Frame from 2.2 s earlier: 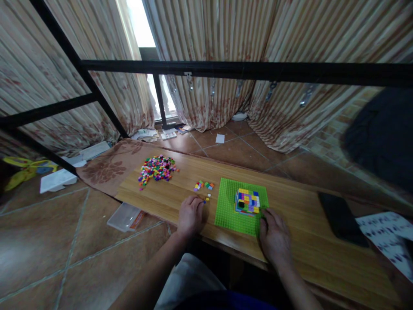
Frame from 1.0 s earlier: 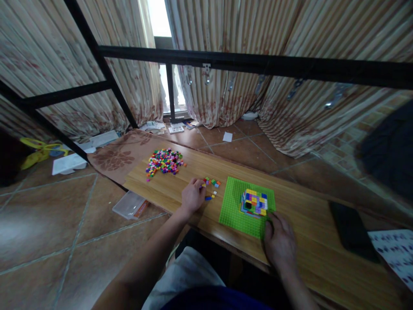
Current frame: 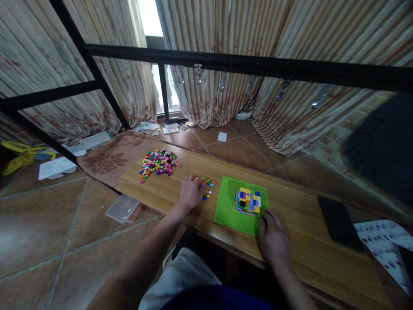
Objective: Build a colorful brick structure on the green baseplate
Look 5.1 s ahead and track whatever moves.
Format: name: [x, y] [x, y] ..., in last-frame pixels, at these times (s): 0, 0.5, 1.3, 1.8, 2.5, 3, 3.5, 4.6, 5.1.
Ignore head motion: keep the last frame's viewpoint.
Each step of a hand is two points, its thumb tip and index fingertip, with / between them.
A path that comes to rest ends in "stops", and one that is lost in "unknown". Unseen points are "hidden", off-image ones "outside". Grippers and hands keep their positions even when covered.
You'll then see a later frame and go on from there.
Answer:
small light purple brick: hidden hidden hidden [229, 198] [244, 226] [251, 224] [248, 204] hidden hidden
left hand: [201, 186]/[204, 186] [203, 186]/[205, 186] [216, 186]/[217, 187] [230, 201]/[228, 194] [248, 231]/[242, 221] [256, 232]/[250, 220] [237, 200]/[237, 195] [243, 205]/[243, 195] [242, 204]/[242, 194]
right hand: [262, 220]/[261, 211] [262, 220]/[261, 211] [262, 219]/[260, 210] [262, 219]/[260, 211] [246, 235]/[246, 221] [249, 231]/[246, 222] [249, 209]/[247, 202] [245, 214]/[247, 199] [246, 214]/[246, 199]

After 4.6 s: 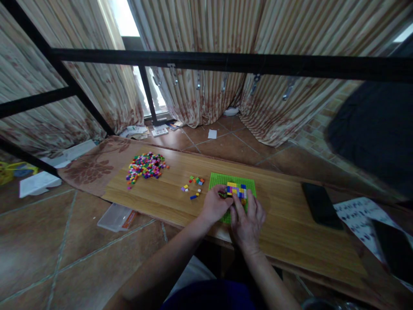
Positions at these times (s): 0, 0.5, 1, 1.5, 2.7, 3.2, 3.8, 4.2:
small light purple brick: [183, 189] [183, 189] [183, 189] [182, 190] [221, 223] [233, 227] [236, 198] [235, 196]
left hand: [230, 200]/[230, 190] [229, 199]/[229, 190] [215, 199]/[214, 190] [181, 194]/[181, 187] [223, 224]/[223, 227] [234, 224]/[234, 233] [225, 196]/[223, 191] [232, 196]/[227, 189]
right hand: [233, 208]/[233, 194] [234, 208]/[232, 194] [242, 210]/[248, 193] [248, 233]/[251, 220] [225, 234]/[223, 221] [234, 234]/[233, 224] [240, 202]/[237, 195] [239, 204]/[235, 193]

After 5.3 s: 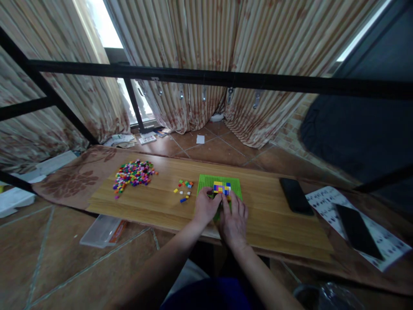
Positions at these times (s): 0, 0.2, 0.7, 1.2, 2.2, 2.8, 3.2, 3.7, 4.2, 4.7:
small lime green brick: [180, 182] [180, 182] [180, 182] [180, 182] hidden hidden hidden hidden hidden [217, 204]
left hand: [220, 195]/[214, 190] [219, 194]/[215, 192] [221, 193]/[216, 189] [223, 193]/[218, 187] [179, 186]/[185, 187] [182, 189]/[187, 189] [184, 190]/[188, 190] [185, 190]/[188, 189] [188, 186]/[187, 180] [216, 205]/[216, 199]
right hand: [225, 211]/[223, 195] [226, 212]/[224, 195] [241, 215]/[241, 202] [238, 217]/[239, 205] [234, 216]/[236, 208] [234, 216]/[235, 208] [234, 215]/[234, 208] [234, 215]/[234, 209] [235, 214]/[235, 207] [225, 214]/[223, 203]

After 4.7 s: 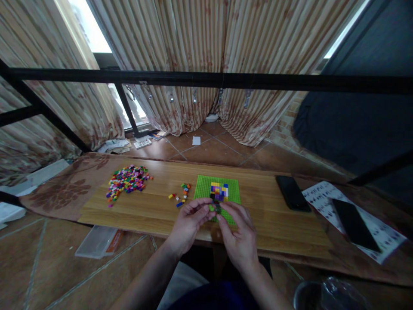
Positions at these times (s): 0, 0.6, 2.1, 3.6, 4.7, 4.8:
small lime green brick: [212, 208] [222, 219] [221, 197] stops
left hand: [212, 209]/[211, 202] [223, 216]/[222, 212] [220, 196]/[212, 185] [186, 192]/[185, 187] [182, 191]/[187, 189] [183, 192]/[187, 190]
right hand: [221, 218]/[219, 206] [222, 225]/[219, 216] [224, 207]/[222, 196] [237, 220]/[234, 211] [235, 222]/[233, 217] [236, 222]/[233, 216]

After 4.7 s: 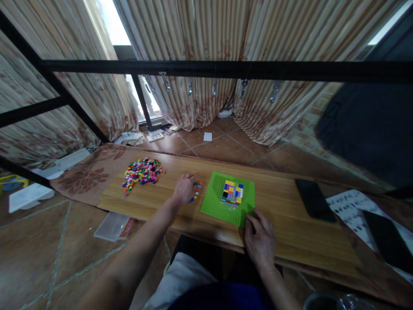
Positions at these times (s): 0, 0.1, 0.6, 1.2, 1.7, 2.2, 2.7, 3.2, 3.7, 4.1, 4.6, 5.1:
small lime green brick: hidden hidden hidden [223, 219] [239, 220] [236, 197] [236, 195] hidden hidden hidden [239, 195] [239, 195]
left hand: [194, 186]/[199, 184] [194, 187]/[199, 185] [190, 189]/[198, 182] [225, 220]/[222, 213] [239, 221]/[238, 218] [222, 198]/[217, 189] [235, 194]/[227, 183] [233, 196]/[227, 184] [231, 195]/[226, 184] [228, 195]/[227, 185] [224, 214]/[224, 198] [215, 213]/[217, 201]
right hand: [248, 223]/[246, 217] [248, 222]/[245, 217] [248, 223]/[245, 217] [233, 228]/[233, 214] [240, 225]/[238, 217] [237, 202]/[236, 195] [237, 202]/[237, 195] [242, 204]/[243, 194] [238, 206]/[235, 196] [237, 205]/[234, 196] [239, 213]/[240, 201] [242, 210]/[243, 202]

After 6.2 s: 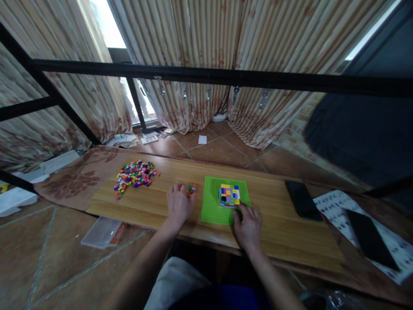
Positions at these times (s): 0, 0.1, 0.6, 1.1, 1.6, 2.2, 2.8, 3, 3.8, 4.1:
small orange brick: hidden hidden hidden [230, 220] [234, 220] [239, 224] [238, 198] stops
left hand: [193, 193]/[189, 189] [193, 193]/[188, 192] [199, 200]/[198, 199] [229, 223]/[228, 222] [233, 222]/[233, 224] [239, 228]/[237, 226] [225, 208]/[228, 198] [228, 213]/[235, 199] [224, 210]/[236, 198] [224, 209]/[235, 198]
right hand: [237, 212]/[236, 204] [237, 212]/[236, 204] [240, 211]/[240, 202] [230, 226]/[227, 216] [236, 225]/[231, 218] [240, 226]/[233, 223] [241, 199]/[236, 198] [239, 199]/[234, 197] [240, 196]/[237, 194] [238, 195]/[237, 194]

